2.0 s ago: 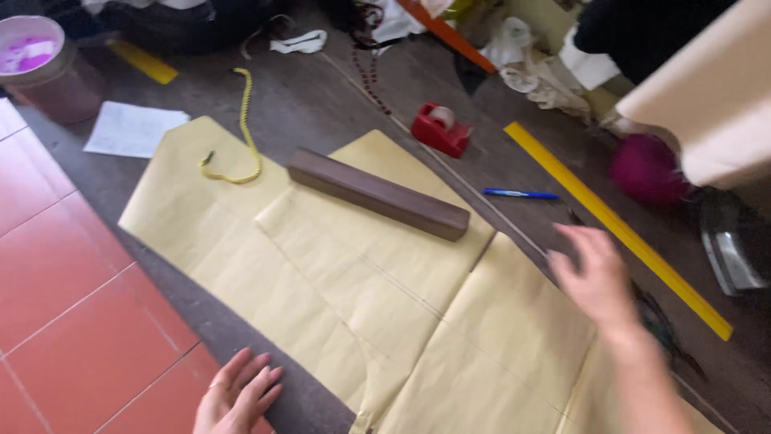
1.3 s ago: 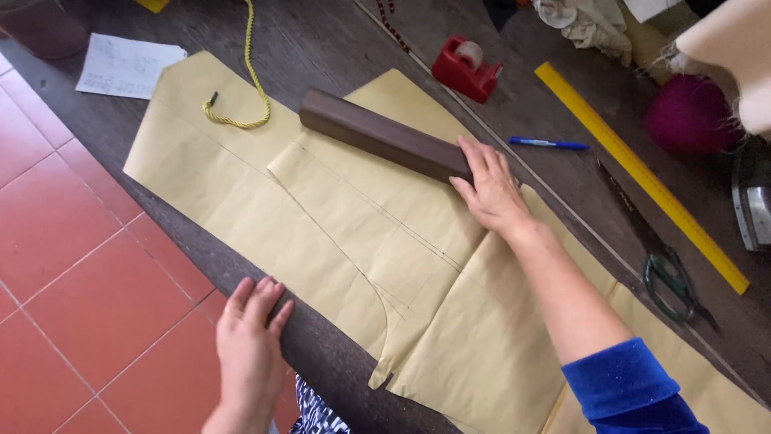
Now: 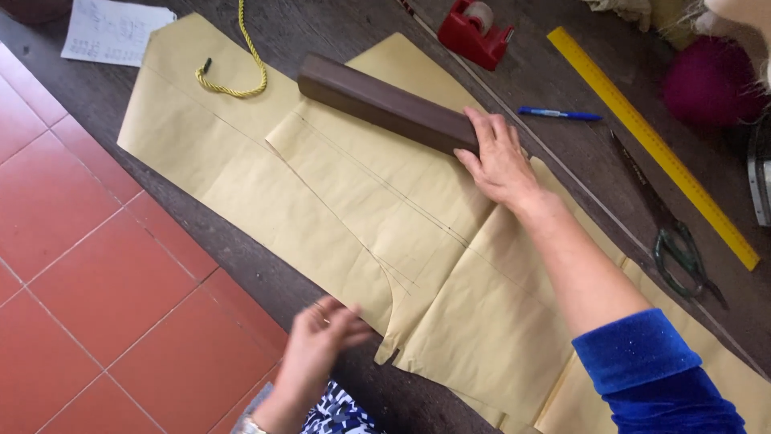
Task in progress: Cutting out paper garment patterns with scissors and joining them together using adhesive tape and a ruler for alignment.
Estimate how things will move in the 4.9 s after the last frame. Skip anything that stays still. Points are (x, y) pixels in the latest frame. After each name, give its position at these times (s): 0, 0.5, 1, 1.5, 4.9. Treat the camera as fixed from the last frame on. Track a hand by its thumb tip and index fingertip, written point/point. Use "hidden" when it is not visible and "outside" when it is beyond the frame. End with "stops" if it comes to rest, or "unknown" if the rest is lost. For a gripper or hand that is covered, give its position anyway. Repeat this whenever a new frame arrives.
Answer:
large tan paper sheet: (241, 171) (249, 175) (256, 206) (233, 212) outside
left hand: (358, 305)/(351, 309) (383, 331)/(361, 351) (286, 259)/(270, 281) (259, 281)/(244, 296) outside
right hand: (458, 152)/(467, 109) (460, 153)/(470, 111) (438, 146)/(462, 110) (446, 205)/(457, 159) (441, 140)/(454, 99)

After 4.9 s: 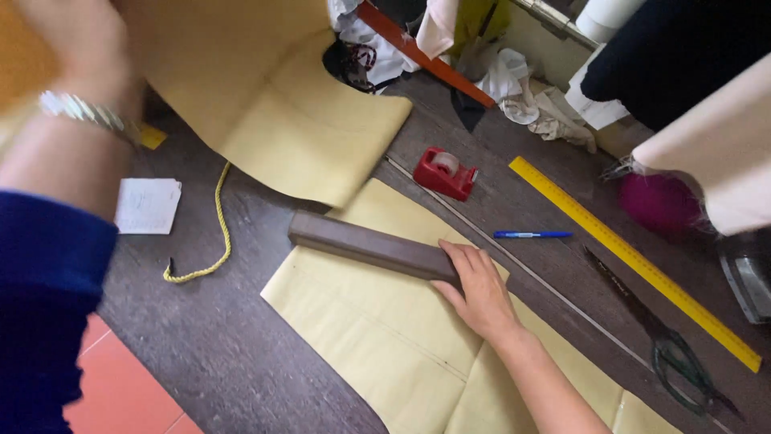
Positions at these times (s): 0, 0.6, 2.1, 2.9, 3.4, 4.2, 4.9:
short paper pattern with curved tip: (385, 317) (385, 317) (382, 334) (364, 309) (363, 305) (370, 319) (378, 313)
long paper pattern with taped seam: (566, 392) (566, 392) outside outside outside outside outside
large tan paper sheet: (259, 84) hidden (229, 132) stops
right hand: (434, 280)/(441, 242) (472, 296)/(482, 256) (479, 376)/(495, 326) (473, 363)/(481, 311) (465, 366)/(477, 316) (463, 379)/(464, 327) (459, 380)/(462, 327)

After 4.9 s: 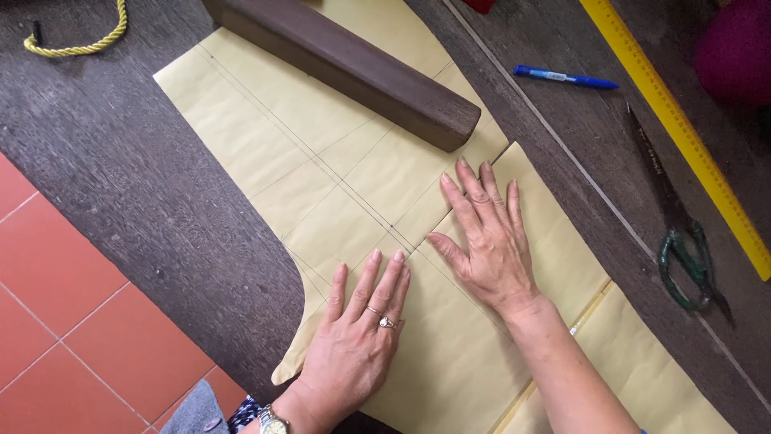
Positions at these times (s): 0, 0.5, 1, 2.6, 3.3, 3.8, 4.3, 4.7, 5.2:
strip of clear adhesive tape: hidden hidden hidden hidden hidden outside outside (543, 38) (475, 250)
right hand: (427, 239)/(443, 178) (426, 239)/(444, 178) (425, 239)/(442, 178) outside outside outside (518, 6)/(522, 3) (554, 43)/(557, 38) (487, 250)/(498, 250)

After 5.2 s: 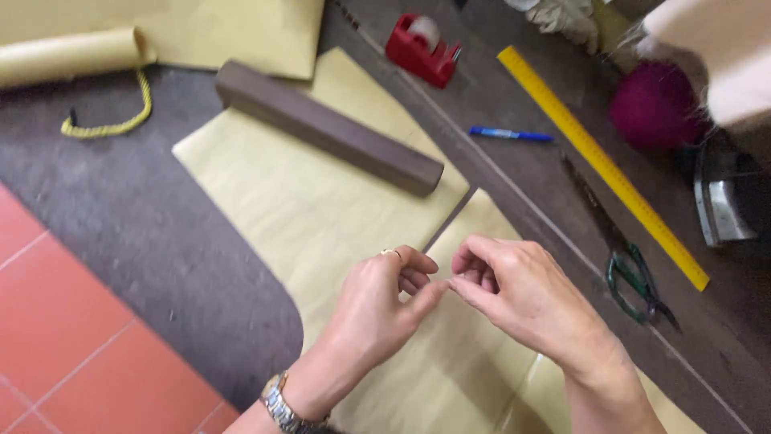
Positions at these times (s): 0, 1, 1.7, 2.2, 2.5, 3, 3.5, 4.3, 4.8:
long paper pattern with taped seam: (488, 368) (488, 368) (498, 379) (505, 381) stops
strip of clear adhesive tape: (445, 283) (466, 375) (466, 308) (439, 311) (433, 315) (427, 302) (422, 297) stops
left hand: (447, 283)/(434, 275) (454, 397)/(450, 370) (454, 430)/(453, 362) (433, 334)/(405, 316) (421, 325)/(415, 330) (418, 312)/(415, 322) (413, 306)/(412, 317) (397, 293)/(401, 302) (412, 303)/(410, 314)
right hand: (454, 282)/(463, 282) (477, 371)/(482, 367) (472, 306)/(473, 302) (450, 309)/(446, 300) (446, 311)/(441, 305) (439, 297)/(434, 290) (435, 292)/(432, 286) (439, 296)/(437, 288) (432, 293)/(431, 288)

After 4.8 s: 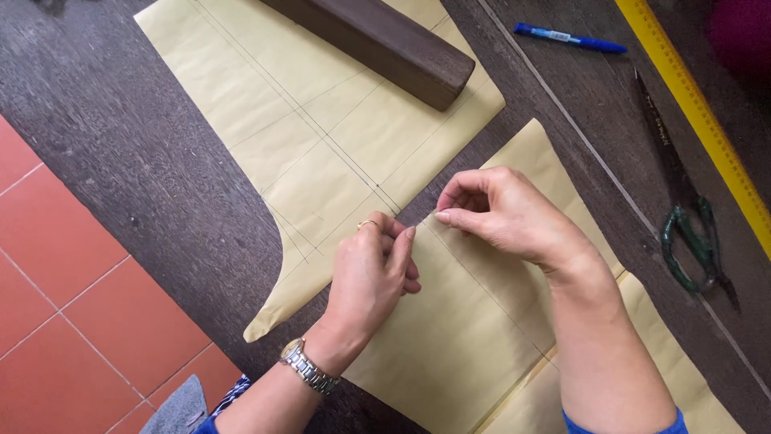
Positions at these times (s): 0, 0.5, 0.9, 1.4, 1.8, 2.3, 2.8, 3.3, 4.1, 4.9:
left hand: (412, 229)/(409, 242) (411, 231)/(409, 243) (413, 232)/(411, 242) (413, 232)/(410, 243) (414, 232)/(410, 241) (416, 234)/(408, 243) (416, 237)/(399, 243) (400, 265)/(418, 225) (392, 306)/(368, 264) (407, 279)/(389, 289)
right hand: (439, 222)/(438, 216) (438, 221)/(436, 213) (436, 220)/(435, 213) (438, 219)/(435, 212) (437, 218)/(436, 210) (442, 216)/(446, 193) (447, 207)/(450, 190) (444, 206)/(455, 191) (481, 206)/(480, 177) (459, 220)/(465, 193)

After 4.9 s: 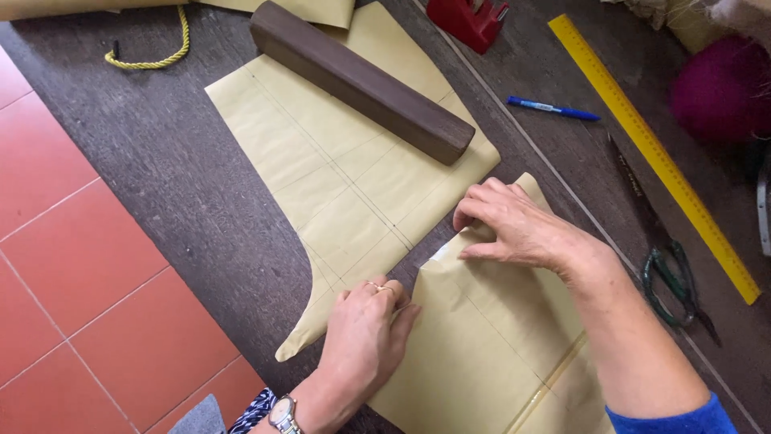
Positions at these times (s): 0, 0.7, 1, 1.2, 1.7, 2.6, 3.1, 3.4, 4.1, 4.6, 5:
long paper pattern with taped seam: (512, 350) (513, 352) (508, 356) (503, 351) (496, 340) (485, 322) (485, 322) (483, 317) (478, 310) stops
left hand: (416, 307)/(400, 317) (412, 323)/(389, 332) (411, 310)/(388, 317) (402, 295)/(380, 313) (401, 281)/(385, 290) (399, 279)/(378, 293) (394, 275)/(371, 288) (397, 271)/(378, 281) stops
right hand: (461, 257)/(466, 234) (491, 252)/(491, 239) (478, 248)/(484, 244) (466, 243)/(471, 235) (452, 233)/(456, 229) (439, 235)/(450, 228) (439, 235)/(451, 225) (441, 234)/(447, 225) (434, 238)/(438, 228) stops

